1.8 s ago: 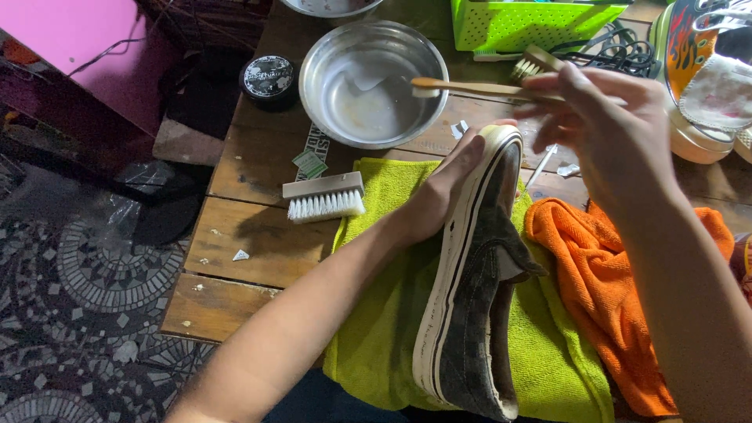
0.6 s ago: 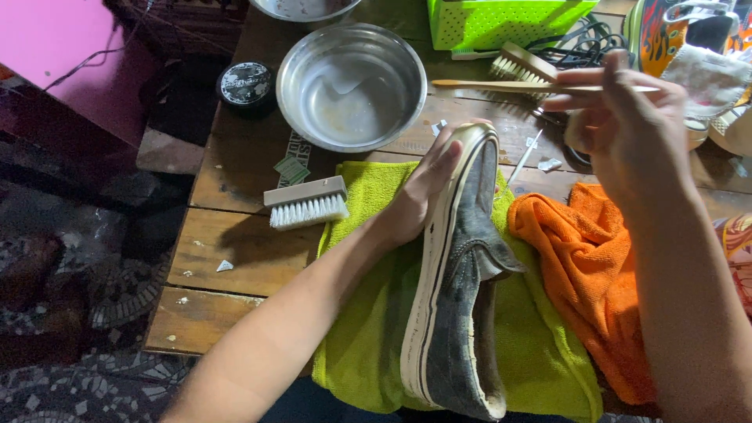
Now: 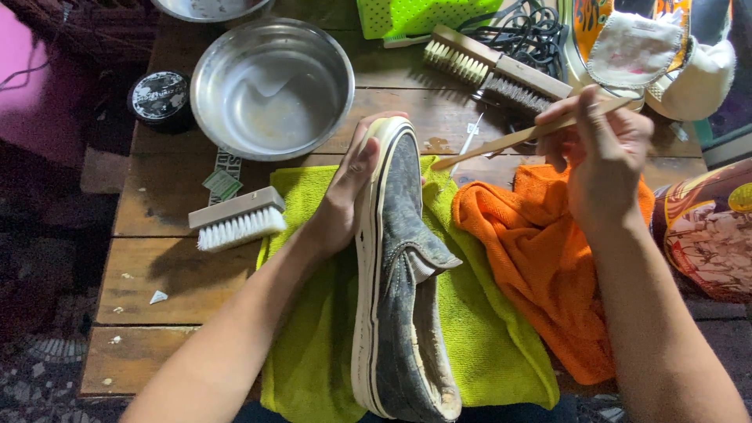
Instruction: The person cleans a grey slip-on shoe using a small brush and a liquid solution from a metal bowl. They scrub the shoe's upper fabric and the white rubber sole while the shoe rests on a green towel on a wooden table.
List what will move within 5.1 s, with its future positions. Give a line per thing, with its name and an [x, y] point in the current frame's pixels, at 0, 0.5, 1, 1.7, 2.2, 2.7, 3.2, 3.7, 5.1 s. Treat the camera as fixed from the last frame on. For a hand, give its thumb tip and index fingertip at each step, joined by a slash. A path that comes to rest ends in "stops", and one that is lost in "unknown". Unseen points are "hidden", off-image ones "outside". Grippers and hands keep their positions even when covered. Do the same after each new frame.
bamboo toothbrush: [531, 133] [546, 190] [492, 208] [475, 200] [463, 216] [477, 182] [470, 189] [485, 163] [470, 216]
left hand: [372, 143]/[402, 121] [383, 149]/[409, 138] [393, 161]/[426, 140] [395, 162]/[427, 147] [395, 163]/[426, 148] [395, 164]/[420, 139] [396, 164]/[425, 144] [394, 163]/[414, 137] [393, 165]/[410, 130]
right hand: [588, 95]/[545, 124] [582, 176]/[555, 162] [517, 174]/[510, 176] [467, 206]/[491, 179] [459, 210]/[488, 184] [469, 185]/[500, 169] [463, 182]/[489, 169] [467, 164]/[492, 159] [460, 232]/[497, 205]

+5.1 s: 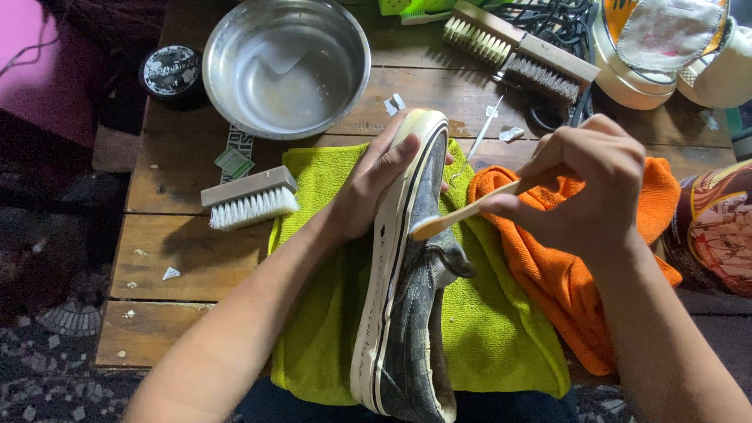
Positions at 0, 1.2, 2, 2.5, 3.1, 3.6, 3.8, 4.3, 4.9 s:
bamboo toothbrush: [488, 202] [469, 245] [496, 154] [474, 190] [471, 183] [492, 139] [476, 157] [464, 187] [465, 189]
left hand: [412, 146]/[427, 113] [412, 147]/[432, 123] [405, 144]/[413, 110] [404, 139]/[444, 131] [394, 136]/[453, 123] [386, 133]/[446, 121] [387, 132]/[448, 127] [387, 132]/[445, 125] [392, 137]/[444, 128]
right hand: [478, 218]/[516, 192] [458, 259]/[499, 221] [484, 161]/[520, 151] [473, 186]/[500, 164] [469, 174]/[499, 162] [479, 148]/[517, 149] [477, 158]/[509, 156] [464, 178]/[491, 176] [461, 187]/[489, 180]

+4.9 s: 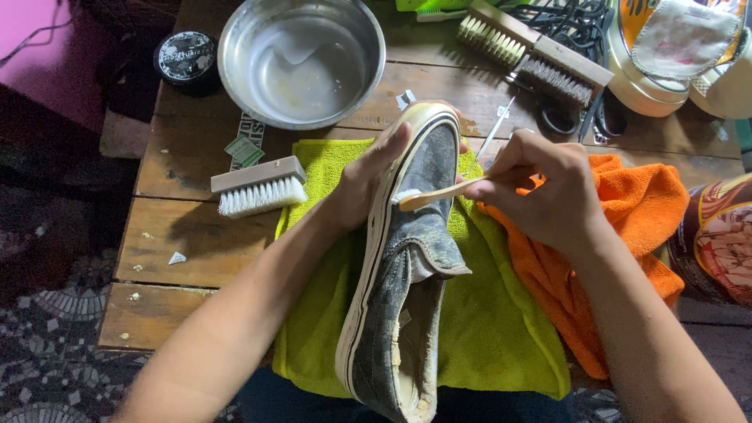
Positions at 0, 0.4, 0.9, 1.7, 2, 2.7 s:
bamboo toothbrush: [472, 184] [488, 162] [480, 173] [467, 190] [472, 187] [477, 179]
right hand: [469, 183]/[498, 177] [478, 167]/[511, 166] [473, 175]/[505, 171] [470, 186]/[500, 184] [468, 189]/[501, 187] [474, 183]/[504, 185]

